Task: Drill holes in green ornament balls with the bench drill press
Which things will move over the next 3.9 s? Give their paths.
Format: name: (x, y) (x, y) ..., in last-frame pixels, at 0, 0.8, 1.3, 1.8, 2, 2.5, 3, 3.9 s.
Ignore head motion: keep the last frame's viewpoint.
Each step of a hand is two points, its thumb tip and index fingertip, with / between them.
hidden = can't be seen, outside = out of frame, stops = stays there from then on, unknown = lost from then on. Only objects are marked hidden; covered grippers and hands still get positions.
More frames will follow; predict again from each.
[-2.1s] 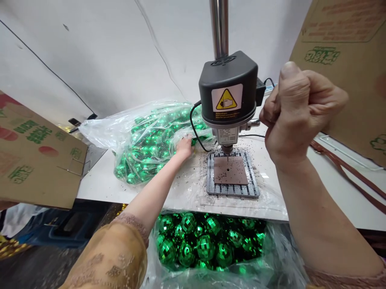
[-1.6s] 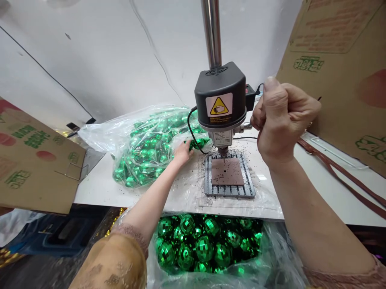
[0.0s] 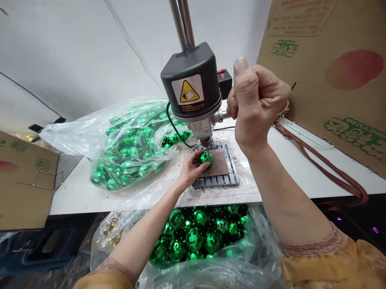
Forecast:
green faceted ornament ball: (206, 158) (211, 158) (211, 158) (211, 158) (211, 158) (211, 159) (181, 231) hidden
left hand: (211, 162)/(205, 151) (217, 163)/(208, 152) (217, 164)/(208, 152) (217, 163)/(208, 152) (217, 164)/(209, 152) (217, 162)/(208, 152) (189, 241)/(184, 223) (182, 145)/(181, 136)
right hand: (250, 49)/(239, 105) (242, 81)/(241, 122) (244, 106)/(246, 138) (239, 121)/(251, 144) (237, 124)/(252, 145) (237, 98)/(243, 133) (240, 63)/(243, 105) (238, 68)/(240, 112)

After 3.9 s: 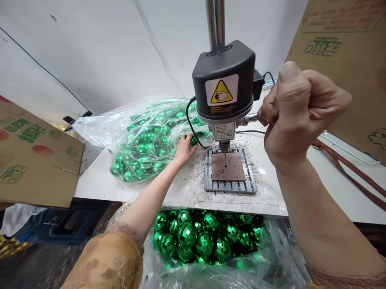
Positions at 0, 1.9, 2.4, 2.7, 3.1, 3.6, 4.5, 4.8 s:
drill press feed lever: (259, 116) (282, 97) (293, 98) (302, 99) (314, 100) (274, 112) (272, 116) (272, 117)
green faceted ornament ball: (193, 140) outside hidden hidden hidden hidden hidden hidden
green faceted ornament ball: hidden hidden hidden hidden hidden (190, 136) (215, 165) (218, 160)
left hand: (196, 145)/(197, 135) outside unknown
right hand: (288, 65)/(279, 115) (264, 74)/(262, 87) unknown

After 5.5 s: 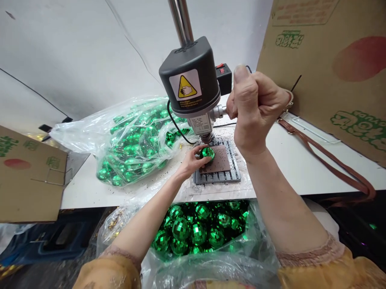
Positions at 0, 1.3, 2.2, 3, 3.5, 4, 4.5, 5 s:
drill press feed lever: (229, 108) (223, 115) (221, 117) (222, 113) (220, 111) (221, 110) stops
green faceted ornament ball: (207, 155) (212, 156) (213, 156) (163, 223) hidden hidden hidden hidden
green faceted ornament ball: hidden hidden hidden hidden (175, 134) (186, 143) (201, 154) (209, 154)
left hand: (213, 157)/(209, 146) (218, 160)/(212, 147) (218, 160)/(212, 147) (178, 229)/(170, 218) (184, 139)/(186, 132) unknown
right hand: (238, 66)/(241, 113) (239, 103)/(248, 136) (233, 106)/(248, 135) (241, 59)/(242, 101) (236, 64)/(234, 107) (238, 63)/(238, 106) (235, 58)/(239, 105) (244, 54)/(239, 105)

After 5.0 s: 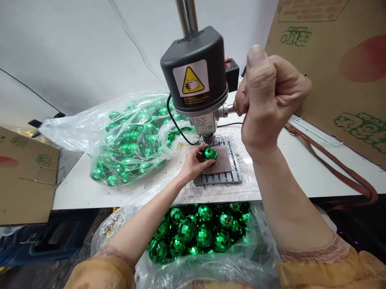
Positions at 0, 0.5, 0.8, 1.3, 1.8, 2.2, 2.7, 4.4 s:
drill press feed lever: (235, 108) (234, 109) (234, 112) (233, 115) (234, 116) (234, 108) (231, 108) (230, 105)
green faceted ornament ball: (210, 154) (213, 156) (213, 156) (213, 155) (213, 156) (212, 156) (186, 175) hidden
left hand: (215, 160)/(208, 147) (219, 162)/(212, 147) (220, 162)/(212, 147) (220, 162)/(212, 148) (219, 162)/(212, 148) (220, 162)/(212, 148) (195, 180)/(188, 167) (180, 142)/(181, 139)
right hand: (272, 38)/(252, 103) (256, 67)/(251, 116) (257, 90)/(258, 132) (251, 109)/(260, 138) (245, 122)/(260, 145) (246, 45)/(252, 99) (246, 26)/(256, 77) (250, 23)/(250, 83)

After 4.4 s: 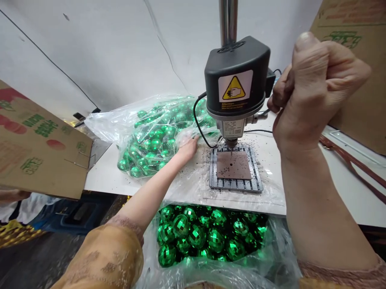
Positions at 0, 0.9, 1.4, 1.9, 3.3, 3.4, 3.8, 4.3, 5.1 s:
drill press feed lever: (268, 110) (271, 110) (272, 110) (274, 110) (272, 118) (270, 118) (268, 121) (270, 114) (266, 115)
green faceted ornament ball: hidden (218, 156) (226, 155) (230, 157) (232, 159) (232, 159) (233, 160) (231, 160) hidden
left hand: (199, 143)/(200, 140) (223, 156)/(215, 149) (231, 158)/(221, 149) (237, 163)/(228, 150) (239, 166)/(230, 153) (239, 166)/(230, 153) (239, 167)/(230, 153) (238, 165)/(228, 154) (200, 167)/(206, 166)
right hand: (306, 34)/(296, 90) (307, 33)/(300, 88) (303, 35)/(299, 85) (322, 19)/(298, 85) (300, 104)/(293, 141) (298, 110)/(294, 144) (288, 124)/(298, 151) (302, 63)/(294, 109) (309, 62)/(297, 112)

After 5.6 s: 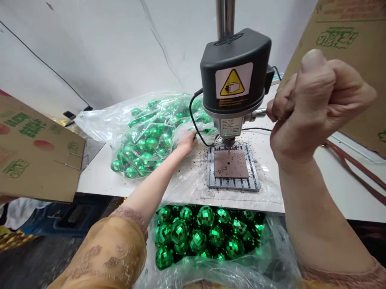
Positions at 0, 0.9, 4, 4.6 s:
drill press feed lever: (268, 112) (278, 117) (284, 107) (276, 111)
right hand: (311, 57)/(291, 108) (327, 54)/(303, 109) (311, 67)/(286, 119) (310, 66)/(289, 121)

